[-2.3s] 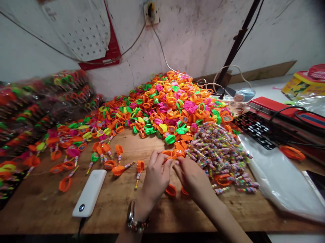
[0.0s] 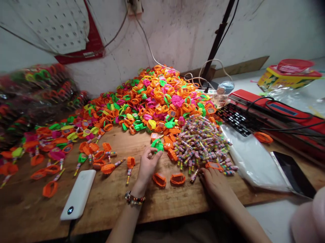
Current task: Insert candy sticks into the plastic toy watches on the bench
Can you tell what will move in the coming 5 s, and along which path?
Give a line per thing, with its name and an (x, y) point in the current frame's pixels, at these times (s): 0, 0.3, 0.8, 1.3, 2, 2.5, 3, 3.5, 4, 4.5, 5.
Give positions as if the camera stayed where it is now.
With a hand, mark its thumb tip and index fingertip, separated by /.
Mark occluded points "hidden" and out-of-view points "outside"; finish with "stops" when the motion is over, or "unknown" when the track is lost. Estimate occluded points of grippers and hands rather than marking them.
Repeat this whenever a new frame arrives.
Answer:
green toy watch: (158, 146) (165, 149) (168, 150) (168, 152) (165, 156) (164, 158) (98, 176) stops
green toy watch: hidden (161, 142) (164, 142) (163, 146) hidden hidden (155, 154) (150, 154) (149, 155) (140, 159) (129, 168)
wrapped candy stick: hidden (184, 155) (175, 152) (176, 154) hidden hidden hidden hidden hidden hidden hidden
wrapped candy stick: hidden hidden hidden hidden (159, 139) (159, 139) (159, 139) (162, 137) (164, 136) (161, 159) (155, 167)
left hand: (161, 151)/(158, 152) (165, 155)/(165, 155) (169, 157)/(173, 157) (168, 156)/(171, 157) (168, 162)/(172, 163) (165, 159)/(167, 157) (157, 153)/(155, 153) (152, 154)/(152, 152) (150, 157)/(150, 149) (146, 163)/(147, 151) (137, 164)/(143, 168)
right hand: (202, 174)/(200, 171) (188, 160)/(185, 154) (178, 156)/(173, 148) (179, 158)/(174, 145) (176, 161)/(173, 151) (171, 161)/(170, 158) (152, 156)/(144, 144) (163, 142)/(158, 141) (163, 138)/(160, 138) (162, 164)/(157, 153) (156, 172)/(151, 164)

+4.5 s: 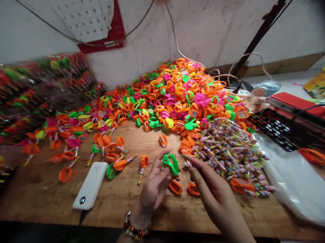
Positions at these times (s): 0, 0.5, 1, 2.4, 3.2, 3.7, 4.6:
green toy watch: (171, 164) (155, 172) (152, 171) (152, 139) (130, 136) stops
orange toy watch: (163, 140) (163, 140) (163, 140) (163, 140) (163, 136) (176, 152) (179, 162)
wrapped candy stick: (187, 163) (180, 173) (179, 175) hidden (135, 143) stops
wrapped candy stick: hidden hidden hidden hidden hidden (203, 150) (199, 157)
left hand: (168, 166)/(168, 151) (160, 166)/(164, 171) (167, 163)/(168, 175) (145, 146)/(139, 139) (167, 140)/(165, 140) (179, 158)/(175, 150) (181, 169)/(183, 168)
right hand: (190, 171)/(184, 157) (185, 181)/(179, 171) (185, 180)/(174, 169) (216, 185)/(215, 169) (207, 179)/(202, 168) (205, 156)/(204, 148) (206, 165)/(195, 153)

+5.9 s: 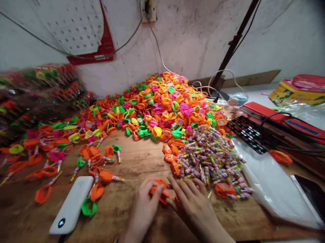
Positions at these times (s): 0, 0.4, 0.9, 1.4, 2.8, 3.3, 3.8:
orange toy watch: (160, 188) (114, 167) stops
orange toy watch: (165, 198) (165, 199) (162, 173) (172, 172) hidden hidden hidden
wrapped candy stick: hidden hidden (179, 163) (181, 172) hidden hidden hidden
left hand: (156, 182)/(158, 187) (164, 194)/(165, 182) (163, 172)/(160, 163) (176, 177)/(171, 164) unknown
right hand: (171, 197)/(170, 180) (181, 161)/(177, 158) (186, 165)/(182, 156) (188, 176)/(178, 168) (172, 182)/(172, 184) unknown

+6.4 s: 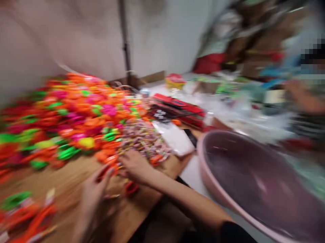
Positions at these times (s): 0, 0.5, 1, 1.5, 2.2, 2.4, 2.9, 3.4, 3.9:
orange toy watch: (108, 169) (84, 201) (81, 218) (79, 234) outside hidden hidden hidden hidden
orange toy watch: hidden hidden hidden hidden hidden (89, 171) (89, 169) (71, 192) (71, 203)
wrapped candy stick: hidden (98, 188) (94, 206) (94, 222) hidden hidden hidden hidden hidden
wrapped candy stick: hidden (101, 220) (101, 220) (101, 220) (101, 220) (101, 220) (99, 211) (104, 176) (109, 190)
left hand: (109, 171)/(108, 168) (91, 198)/(89, 188) (87, 214)/(84, 203) (84, 229)/(84, 220) outside (37, 209)/(34, 203) (99, 168)/(94, 158) (101, 191)/(95, 172) (100, 198)/(96, 178)
right hand: (114, 174)/(115, 164) (100, 194)/(91, 180) (98, 205)/(95, 205) (88, 222)/(99, 218) (116, 198)/(125, 201) (115, 205)/(123, 210) (110, 208)/(98, 206) (109, 181)/(101, 174) (107, 192)/(107, 181)

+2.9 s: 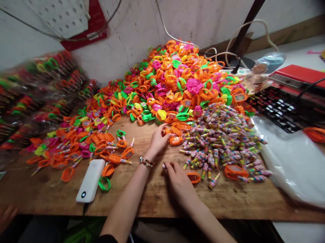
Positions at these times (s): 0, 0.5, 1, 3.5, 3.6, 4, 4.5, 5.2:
orange toy watch: (167, 132) (174, 154) (170, 163) hidden hidden (163, 158) (169, 160) hidden
wrapped candy stick: (165, 167) (189, 150) (184, 163) hidden hidden hidden hidden hidden
left hand: (170, 134)/(168, 124) (179, 160)/(179, 140) (177, 165)/(178, 146) unknown
right hand: (172, 172)/(165, 163) (191, 157)/(187, 147) (183, 164)/(183, 153) unknown

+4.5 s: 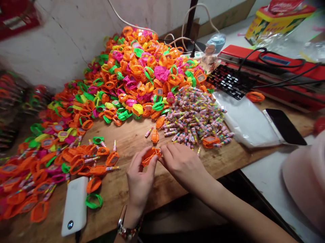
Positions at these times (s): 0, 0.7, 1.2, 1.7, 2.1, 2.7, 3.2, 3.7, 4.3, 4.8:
orange toy watch: (155, 136) (155, 136) (155, 139) (160, 144) (163, 144) (108, 157) hidden hidden hidden hidden
orange toy watch: (160, 122) (160, 122) (160, 122) (160, 122) (160, 122) (160, 122) (158, 120) (155, 131) (158, 139) (159, 147)
wrapped candy stick: hidden hidden (175, 141) (174, 143) (152, 148) (125, 154) hidden hidden hidden hidden
wrapped candy stick: hidden hidden hidden hidden hidden hidden (169, 126) (171, 127) (172, 137) (154, 149)
left hand: (155, 156)/(151, 147) (143, 143)/(140, 139) (158, 139)/(148, 131) (165, 144)/(155, 139) (170, 145)/(159, 141) (125, 151)/(111, 147) (163, 122)/(160, 122) (160, 133)/(153, 125) (164, 141)/(155, 131) (164, 147)/(156, 139)
right hand: (161, 154)/(163, 153) (177, 141)/(174, 142) (173, 143)/(170, 137) (178, 147)/(169, 139) (172, 149)/(173, 139) (166, 148)/(163, 136) (170, 134)/(165, 133) (176, 132)/(167, 124) (174, 139)/(167, 134) (168, 146)/(172, 149)

